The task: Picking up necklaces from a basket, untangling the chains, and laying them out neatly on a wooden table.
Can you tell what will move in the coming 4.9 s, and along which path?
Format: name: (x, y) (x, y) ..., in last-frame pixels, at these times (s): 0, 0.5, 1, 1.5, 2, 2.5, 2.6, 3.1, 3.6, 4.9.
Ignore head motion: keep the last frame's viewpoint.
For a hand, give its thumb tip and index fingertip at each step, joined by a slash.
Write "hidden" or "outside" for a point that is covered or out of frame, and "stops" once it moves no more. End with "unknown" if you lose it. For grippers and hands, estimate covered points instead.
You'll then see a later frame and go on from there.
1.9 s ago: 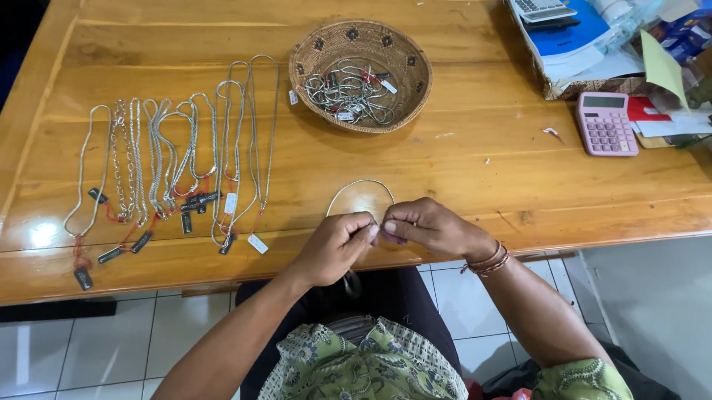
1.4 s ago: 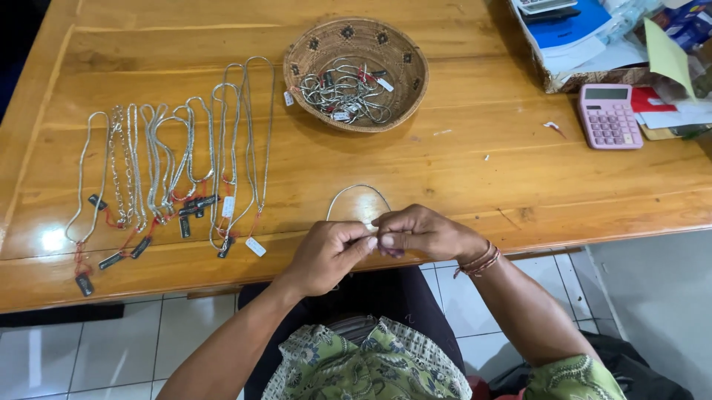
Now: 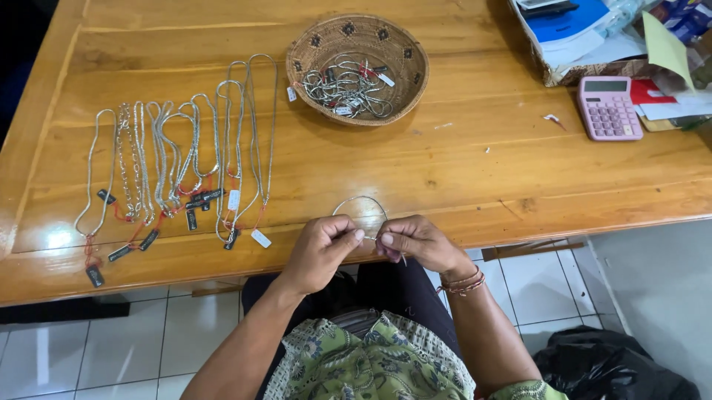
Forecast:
silver chain necklace with tag: (365, 228) (370, 242) (380, 250) (379, 253) (384, 252) (388, 271) (385, 265) (360, 246) (379, 197) (386, 196)
small purple polishing cloth: (398, 240) (404, 238) (424, 232) (408, 223) (402, 264) hidden hidden hidden hidden (378, 210)
left hand: (360, 234)/(359, 248) (362, 238)/(361, 254) (377, 244)/(382, 252) (366, 247)/(382, 223) (383, 255)/(387, 264) (383, 261)/(379, 274) (384, 258)/(376, 275) (262, 197)/(268, 207) (285, 205)/(283, 215) (314, 235)/(309, 232)
right hand: (381, 235)/(386, 256) (402, 223)/(403, 244) (425, 216)/(427, 233) (410, 220)/(397, 222) (400, 249)/(388, 258) (397, 269)/(400, 285) (389, 271)/(396, 289) (455, 256)/(444, 275) (474, 162)/(467, 166) (374, 210)/(372, 208)

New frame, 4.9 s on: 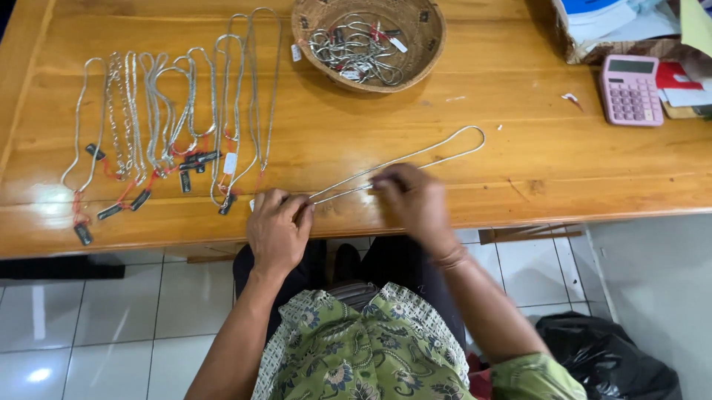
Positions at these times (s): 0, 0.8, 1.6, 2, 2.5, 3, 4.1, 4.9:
silver chain necklace with tag: (389, 169) (385, 170) (387, 170) (395, 164) (369, 180) (401, 164) (397, 171) (396, 173)
small purple polishing cloth: (380, 183) (325, 191) (334, 187) (357, 180) (374, 177) (368, 183) (436, 158) (412, 168)
left hand: (312, 206)/(307, 202) (309, 204)/(303, 204) (308, 207)/(304, 206) (307, 206)/(304, 209) (308, 208)/(305, 208) (337, 194)/(330, 196) (337, 197)/(331, 201) (337, 196)/(330, 202)
right hand: (376, 183)/(374, 181) (327, 192)/(319, 187) (333, 189)/(334, 187) (357, 182)/(358, 180) (375, 181)/(373, 175) (366, 186)/(364, 182) (435, 158)/(432, 155) (410, 169)/(404, 167)

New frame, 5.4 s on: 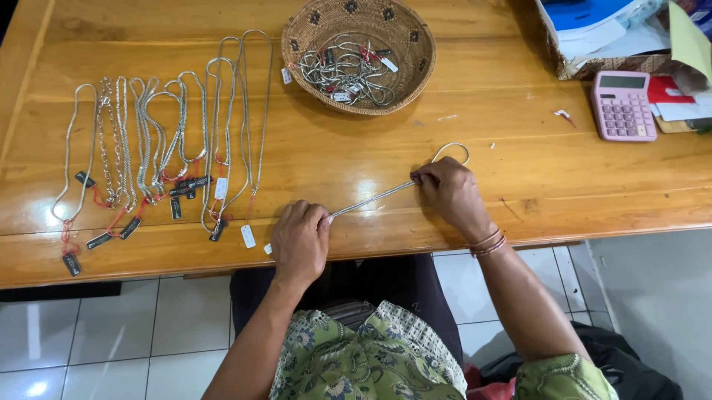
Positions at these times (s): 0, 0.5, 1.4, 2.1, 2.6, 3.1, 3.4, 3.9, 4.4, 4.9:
small purple polishing cloth: (419, 177) (471, 149) (479, 161) (491, 156) (498, 152) (419, 191) (348, 206) (321, 209) (322, 211) (337, 202)
left hand: (329, 218)/(323, 223) (329, 221)/(322, 224) (318, 231)/(311, 231) (290, 218)/(290, 222) (302, 208)/(305, 214) (320, 232)/(315, 217) (310, 215)/(307, 208) (310, 218)/(305, 219) (310, 219)/(303, 222) (324, 210)/(318, 210)
right hand: (418, 178)/(413, 175) (474, 148)/(472, 144) (484, 164)/(475, 155) (478, 181)/(477, 176) (499, 151)/(493, 153) (419, 193)/(419, 180) (342, 206)/(338, 204) (316, 211)/(314, 209) (321, 211)/(318, 209) (335, 205)/(333, 201)

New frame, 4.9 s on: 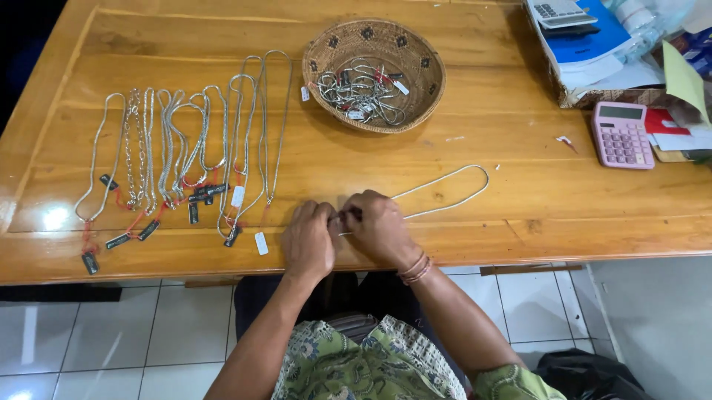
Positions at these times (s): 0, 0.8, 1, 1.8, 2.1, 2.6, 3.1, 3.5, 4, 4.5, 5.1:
silver chain necklace with tag: (406, 204) (389, 215) (397, 209) (401, 207) (395, 205) (397, 210) (404, 208) (406, 210) (404, 212) (410, 212) (411, 212)
small purple polishing cloth: (349, 214) (399, 201) (449, 182) (340, 239) (368, 227) (402, 222) (437, 213) (460, 207) (427, 192) (463, 183) (451, 212)
left hand: (337, 221)/(330, 221) (332, 225)/(328, 226) (332, 225)/(327, 227) (327, 243)/(323, 243) (325, 245)/(321, 244) (325, 246)/(325, 240) (337, 241)/(334, 238) (332, 242)/(335, 233) (366, 226)/(358, 228) (369, 228)/(357, 230) (403, 229)/(396, 226)
right hand: (347, 217)/(346, 213) (397, 202)/(396, 197) (449, 181)/(447, 178) (333, 238)/(332, 234) (370, 230)/(371, 229) (400, 224)/(400, 218) (435, 214)/(434, 210) (459, 209)/(458, 205) (424, 192)/(423, 188) (460, 186)/(461, 180) (448, 215)/(448, 210)

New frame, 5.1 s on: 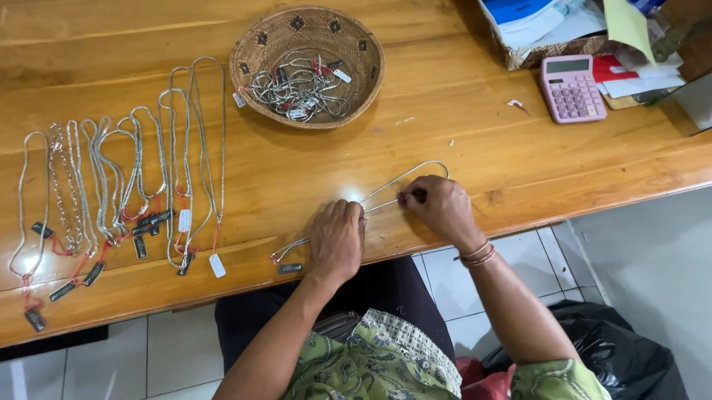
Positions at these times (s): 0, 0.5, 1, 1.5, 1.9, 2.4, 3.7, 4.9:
silver chain necklace with tag: (369, 204) (360, 218) (357, 217) (359, 216) (358, 220) (359, 214) (365, 209) (356, 212)
small purple polishing cloth: (409, 198) (435, 186) (432, 186) (440, 178) (439, 178) (440, 172) (436, 166) (380, 215)
left hand: (364, 223)/(357, 221) (353, 236)/(350, 236) (326, 251)/(324, 246) (350, 240)/(342, 241) (342, 248)/(333, 253) (335, 253)/(327, 259) stops
right hand: (407, 201)/(406, 196) (435, 190)/(435, 186) (434, 188)/(433, 183) (440, 182)/(439, 178) (440, 181)/(438, 175) (440, 176)/(439, 170) (433, 168)/(432, 165) (374, 218)/(371, 212)

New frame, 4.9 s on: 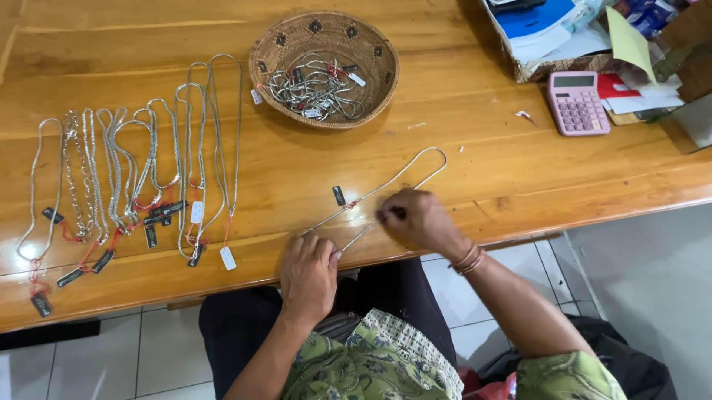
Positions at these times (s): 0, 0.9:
small purple polishing cloth: (388, 216) (452, 152)
right hand: (382, 218)/(380, 213) (450, 151)/(449, 145)

